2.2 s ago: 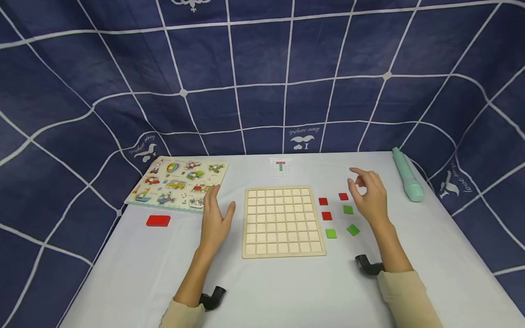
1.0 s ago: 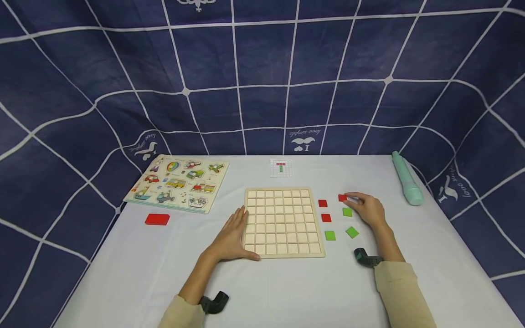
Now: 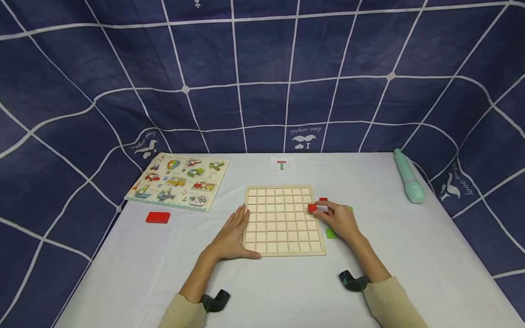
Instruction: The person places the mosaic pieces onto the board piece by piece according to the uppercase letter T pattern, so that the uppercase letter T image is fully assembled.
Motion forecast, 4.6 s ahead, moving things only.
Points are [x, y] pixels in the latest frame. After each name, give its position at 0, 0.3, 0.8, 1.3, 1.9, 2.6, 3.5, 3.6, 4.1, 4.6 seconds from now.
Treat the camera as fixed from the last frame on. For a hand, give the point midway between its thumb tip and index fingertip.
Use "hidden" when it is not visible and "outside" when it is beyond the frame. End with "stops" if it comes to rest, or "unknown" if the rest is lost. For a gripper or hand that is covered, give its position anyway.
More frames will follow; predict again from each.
red square mosaic tile: [312, 208] [295, 204] [289, 198] stops
right hand: [314, 211] [296, 205] [288, 199] [288, 200] [309, 200] [326, 201] stops

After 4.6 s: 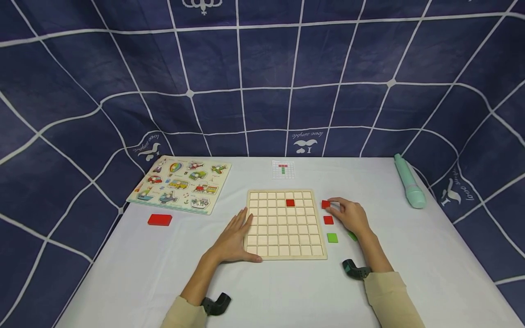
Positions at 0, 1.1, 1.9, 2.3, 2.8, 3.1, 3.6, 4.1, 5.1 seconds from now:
red square mosaic tile: [326, 204] [286, 206] [281, 203] stops
right hand: [327, 207] [284, 206] [279, 203] [280, 204] [281, 204] [286, 207] [311, 217] [327, 222] [329, 223]

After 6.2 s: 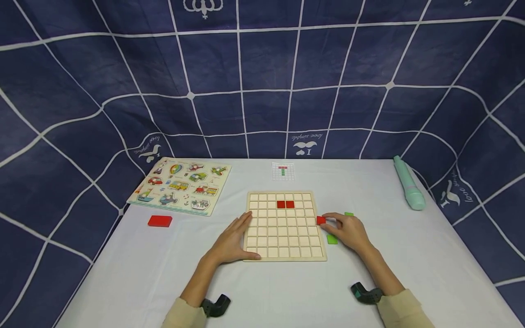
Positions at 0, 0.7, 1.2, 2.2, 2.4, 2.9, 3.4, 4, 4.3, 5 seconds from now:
red square mosaic tile: [321, 220] [286, 215] [273, 203] stops
right hand: [322, 224] [284, 217] [272, 204] [270, 205] [270, 205] [288, 209] [337, 215] [349, 217] [349, 218] [353, 221]

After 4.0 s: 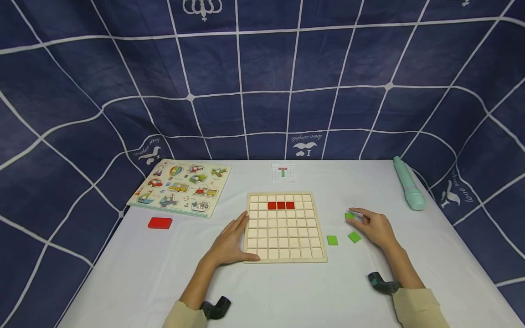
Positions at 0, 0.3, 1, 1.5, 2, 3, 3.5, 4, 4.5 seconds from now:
green square mosaic tile: [349, 216] [349, 217] [349, 217] [349, 215] [325, 216] [282, 213] stops
right hand: [349, 218] [350, 219] [353, 221] [353, 219] [325, 219] [281, 215] [281, 215] [280, 216] [296, 226]

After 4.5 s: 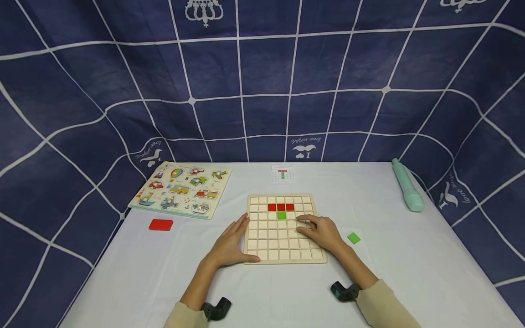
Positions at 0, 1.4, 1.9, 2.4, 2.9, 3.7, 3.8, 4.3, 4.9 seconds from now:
green square mosaic tile: [333, 240] [333, 240] [333, 241] [333, 240] [331, 236] [297, 228] [293, 227] [282, 223] [282, 223]
right hand: [295, 227] [332, 246] [333, 245] [334, 245] [332, 240] [297, 231] [291, 230] [280, 225] [280, 226]

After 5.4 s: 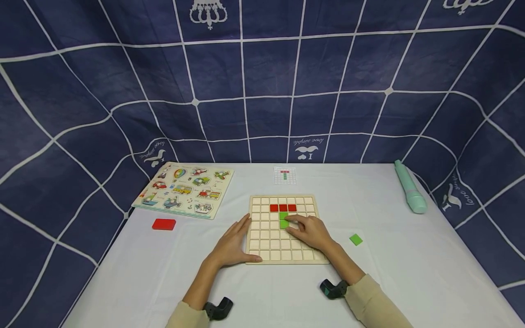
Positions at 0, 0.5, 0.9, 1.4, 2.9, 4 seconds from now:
green square mosaic tile: [356, 240] [356, 240] [356, 240] [356, 240] [358, 241] [296, 232]
right hand: [284, 227] [316, 236] [355, 241] [357, 242] [360, 246] [296, 235]

